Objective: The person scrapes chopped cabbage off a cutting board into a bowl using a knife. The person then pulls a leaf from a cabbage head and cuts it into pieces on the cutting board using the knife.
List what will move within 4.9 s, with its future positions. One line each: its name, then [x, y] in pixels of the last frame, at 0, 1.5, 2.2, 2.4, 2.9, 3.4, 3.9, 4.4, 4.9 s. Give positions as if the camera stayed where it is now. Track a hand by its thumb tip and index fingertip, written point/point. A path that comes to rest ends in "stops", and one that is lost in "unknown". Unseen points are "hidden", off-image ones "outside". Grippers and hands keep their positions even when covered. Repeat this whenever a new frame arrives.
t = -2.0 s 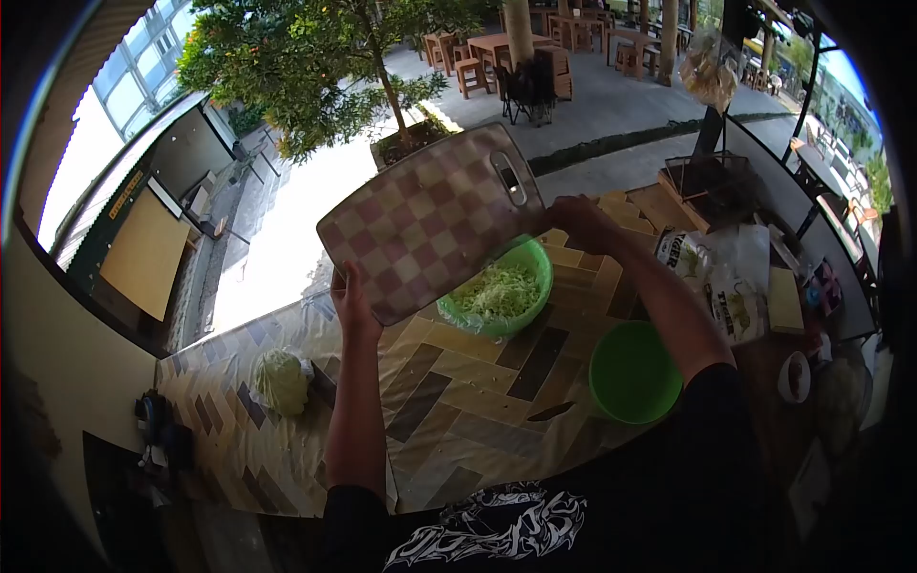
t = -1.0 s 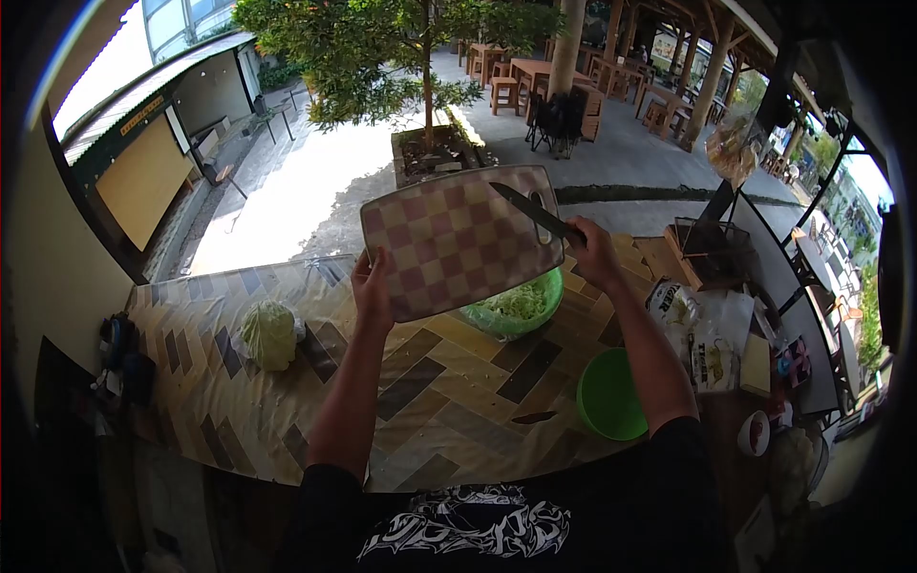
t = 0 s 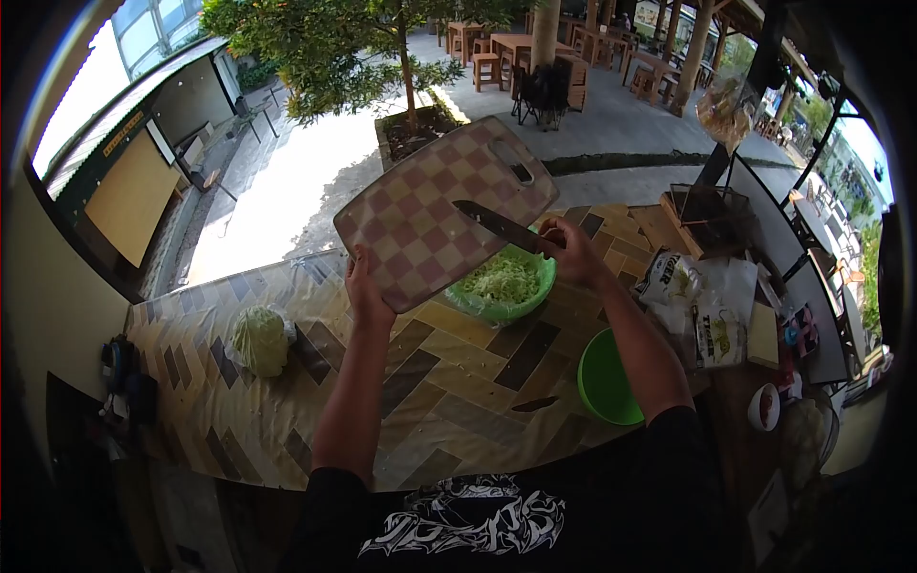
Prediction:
pink checkered cutting board: [441, 215] [445, 207] [338, 301] [319, 349] [351, 390] [359, 387] stops
kitchen knife: [513, 231] [558, 232] [431, 281] [374, 321] [374, 356] [366, 373] [338, 392] stops
cabbage leaf: hidden hidden hidden hidden [254, 342] [254, 342] [255, 341] [247, 348] [261, 365]
left hand: [357, 243]/[368, 234] [370, 239]/[376, 234] [233, 350]/[238, 335] [228, 384]/[231, 367] [280, 405]/[277, 397] [275, 388]/[255, 375] [272, 363]/[247, 346] [257, 382]/[250, 364] [263, 396]/[261, 377]
right hand: [536, 242]/[536, 237] [584, 235]/[577, 229] [489, 295]/[490, 290] [429, 327]/[431, 322] [422, 370]/[426, 367] [405, 381]/[410, 368] [335, 380]/[332, 353] [279, 353]/[285, 347] [252, 334]/[248, 332]

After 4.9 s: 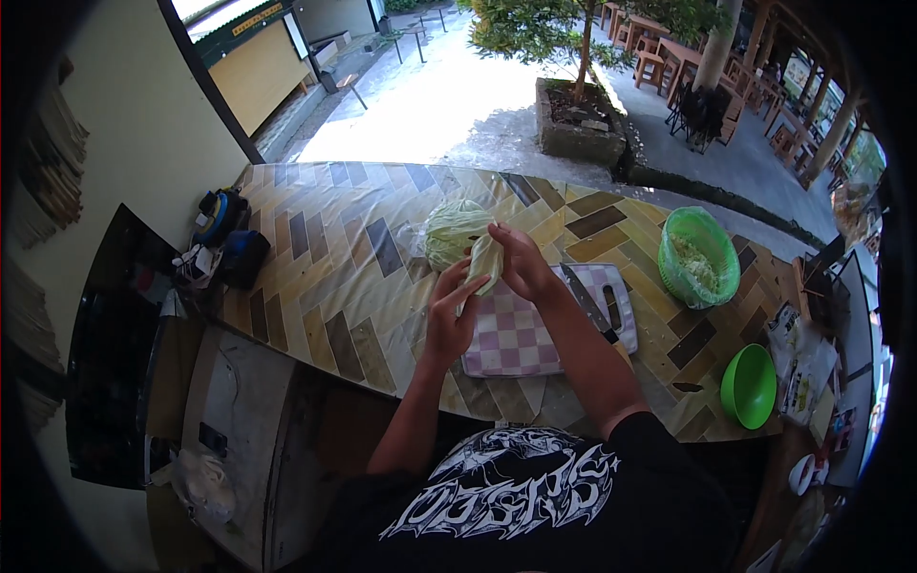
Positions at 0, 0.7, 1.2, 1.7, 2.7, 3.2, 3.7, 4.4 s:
kitchen knife: [592, 308] [592, 308] [592, 308] [592, 308] [592, 308] [606, 308] [612, 303] [568, 317]
cabbage leaf: [484, 262] [555, 279] [568, 251] [526, 227] [503, 289] [537, 318] [549, 317] [530, 315]
left hand: [474, 296]/[488, 274] [548, 314]/[540, 299] [547, 300]/[540, 293] [471, 233]/[467, 234] [501, 296]/[487, 269] [544, 330]/[537, 300] [557, 332]/[551, 302] [527, 327]/[530, 308]
right hand: [491, 225]/[473, 223] [565, 290]/[573, 271] [556, 262]/[579, 251] [521, 237]/[530, 222] [527, 301]/[526, 288] [601, 339]/[608, 308] [605, 341]/[608, 320] [574, 358]/[576, 329]

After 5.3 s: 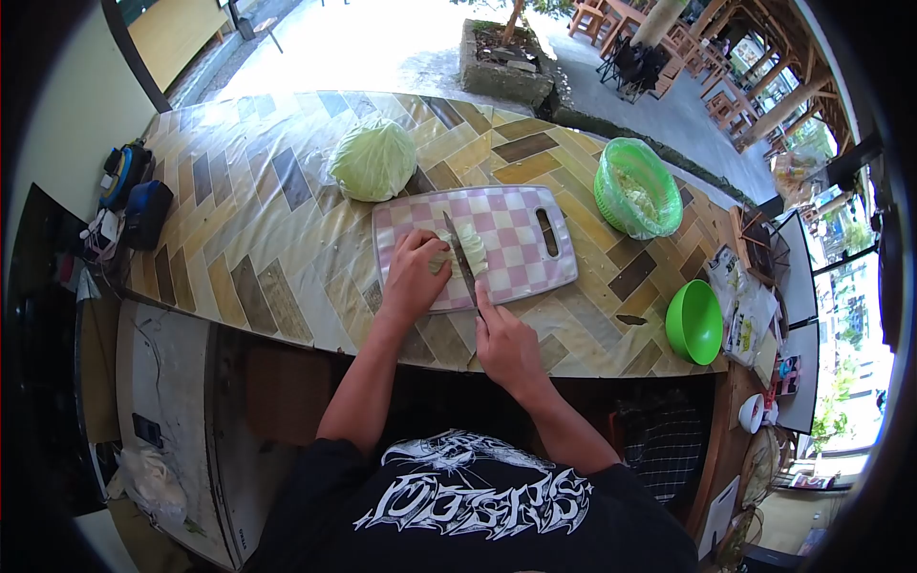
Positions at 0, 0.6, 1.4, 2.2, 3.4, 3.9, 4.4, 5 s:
kitchen knife: [464, 266] [453, 242] [510, 250] [511, 256] [518, 224] stops
cabbage leaf: [461, 252] [467, 248] [472, 251] [482, 244] [491, 265] stops
left hand: [446, 264]/[445, 251] [445, 262]/[444, 252] [466, 264]/[469, 238] [479, 255]/[475, 231] [490, 276]/[495, 256] [488, 269]/[491, 256] [481, 272]/[484, 261] [483, 267]/[493, 255]
right hand: [479, 325]/[481, 283] [462, 297]/[463, 255] [509, 294]/[523, 261] [512, 299]/[524, 263] [498, 280]/[499, 254] [502, 272]/[497, 258] [501, 274]/[494, 264] [495, 268]/[497, 261]

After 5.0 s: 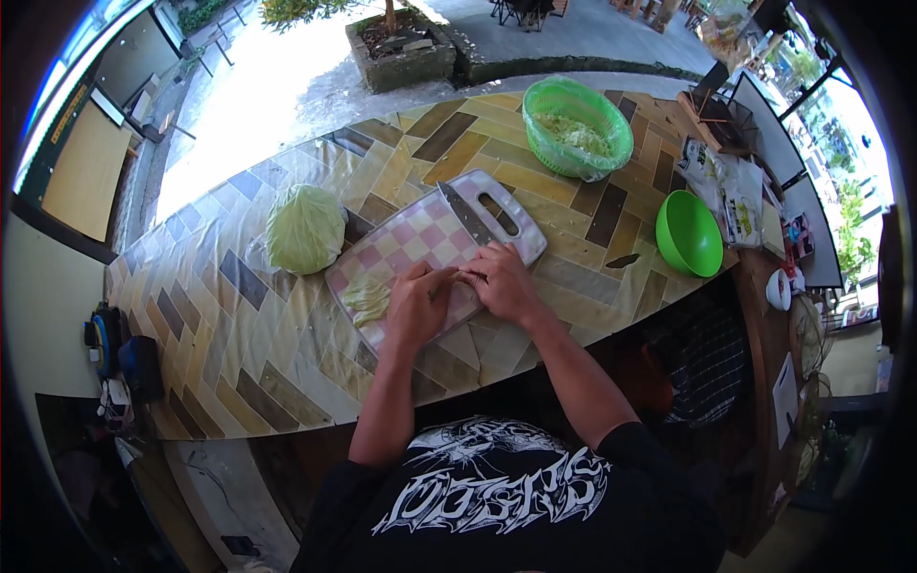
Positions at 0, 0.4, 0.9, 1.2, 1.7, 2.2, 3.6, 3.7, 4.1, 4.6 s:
kitchen knife: [470, 219] [479, 230] [488, 245] [483, 267] [475, 271] [476, 267] [474, 258] [474, 247] stops
left hand: [450, 286]/[454, 270] [440, 284]/[459, 264] [465, 294]/[467, 274] [466, 283]/[469, 274] [464, 283]/[470, 277] [470, 280]/[470, 274] [461, 284]/[465, 274] stops
right hand: [463, 279]/[461, 271] [495, 271]/[504, 239] [503, 293]/[509, 267] [494, 321]/[495, 277] [488, 340]/[489, 298] [488, 328]/[491, 289] [483, 314]/[489, 275] [483, 306]/[488, 268] [478, 311]/[484, 272] [476, 309]/[483, 268]

